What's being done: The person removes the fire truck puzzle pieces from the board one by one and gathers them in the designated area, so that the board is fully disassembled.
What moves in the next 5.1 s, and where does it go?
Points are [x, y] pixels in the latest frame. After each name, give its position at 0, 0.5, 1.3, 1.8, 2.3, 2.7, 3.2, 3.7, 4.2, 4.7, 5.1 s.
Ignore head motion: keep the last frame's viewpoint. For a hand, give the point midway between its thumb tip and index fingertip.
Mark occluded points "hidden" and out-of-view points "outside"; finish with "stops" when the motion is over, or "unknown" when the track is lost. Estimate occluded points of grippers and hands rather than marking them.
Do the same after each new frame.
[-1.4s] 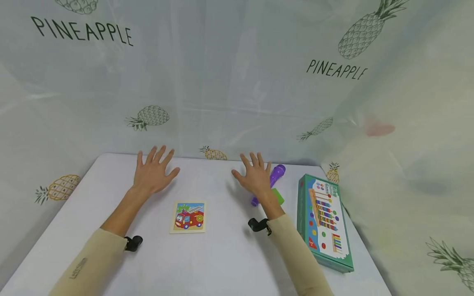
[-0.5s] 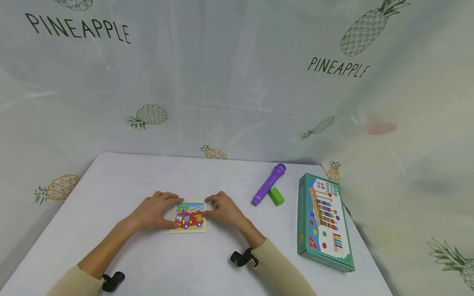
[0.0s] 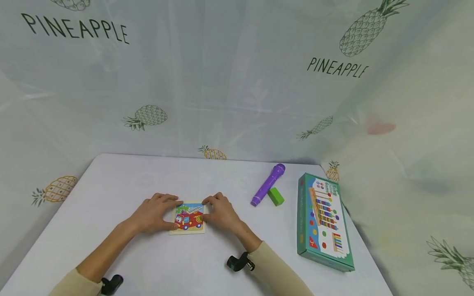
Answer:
blue puzzle piece with white ladder and red tab: [199, 208] [199, 208] [199, 208] [199, 208] [199, 208] [199, 207] [199, 208] [199, 206] [217, 204] [231, 203] [231, 203]
left hand: [179, 218] [179, 219] [181, 220] [182, 221] [183, 222] [183, 222] [185, 225] stops
right hand: [201, 213] [200, 213] [200, 213] [200, 213] [199, 212] [200, 210] [199, 207] [200, 206] [219, 201] [233, 202] [234, 203]

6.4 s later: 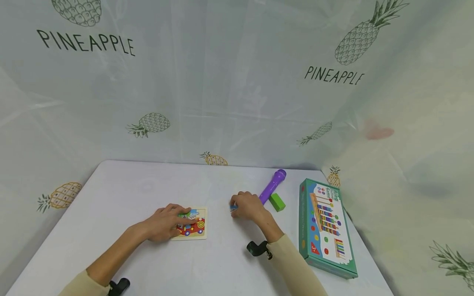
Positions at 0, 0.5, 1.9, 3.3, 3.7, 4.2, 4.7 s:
right hand: [232, 213] [231, 213] [199, 219] [197, 218] stops

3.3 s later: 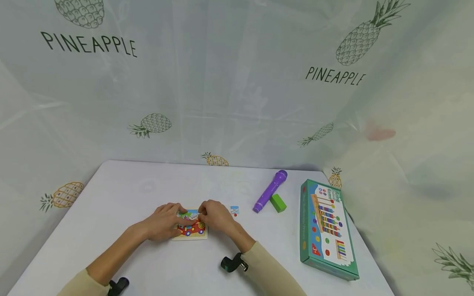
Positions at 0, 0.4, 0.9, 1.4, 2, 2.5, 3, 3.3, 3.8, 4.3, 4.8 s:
blue puzzle piece with ladder and green tab: [193, 213] [193, 213] [193, 213] [192, 213] [192, 212] [191, 212] [190, 213] [191, 213] [192, 213] [196, 211] [206, 210]
right hand: [198, 218] [198, 217] [197, 217] [195, 215] [192, 215] [190, 214] [192, 213] [192, 214] [194, 213] [197, 211] [207, 208]

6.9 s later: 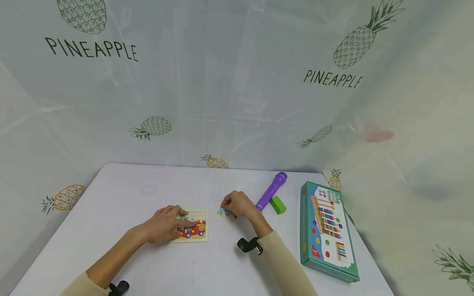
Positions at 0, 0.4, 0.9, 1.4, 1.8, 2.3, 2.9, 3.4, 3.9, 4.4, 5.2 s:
left hand: [187, 233] [187, 233] [187, 233] [184, 231] [182, 231] [178, 231] stops
right hand: [223, 211] [223, 211] [224, 211] [222, 209] [208, 211] [191, 223] [186, 224] [186, 224] [187, 224] [187, 223] [183, 216]

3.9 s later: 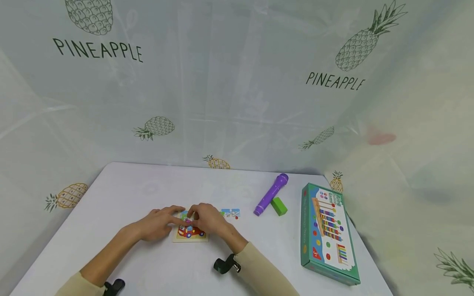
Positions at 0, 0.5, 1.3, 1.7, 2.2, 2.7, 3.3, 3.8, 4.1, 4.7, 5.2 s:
blue puzzle piece with green tree: [184, 216] [185, 216] [185, 215] [184, 216] [196, 211] [208, 211] [213, 213] stops
right hand: [188, 224] [189, 222] [185, 216] [185, 214] [196, 209] [208, 210] [213, 212] stops

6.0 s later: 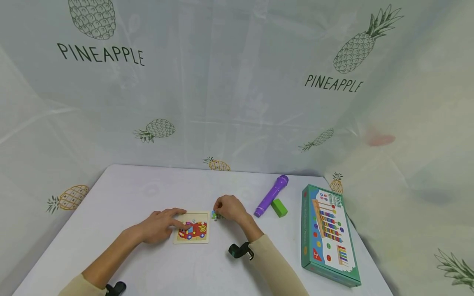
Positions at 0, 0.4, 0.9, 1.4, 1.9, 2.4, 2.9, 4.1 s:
left hand: [179, 233] [179, 233] [179, 233] [180, 234] [179, 233] [182, 231] [182, 232] [189, 236]
right hand: [215, 214] [215, 214] [217, 207] [211, 209] [204, 229] stops

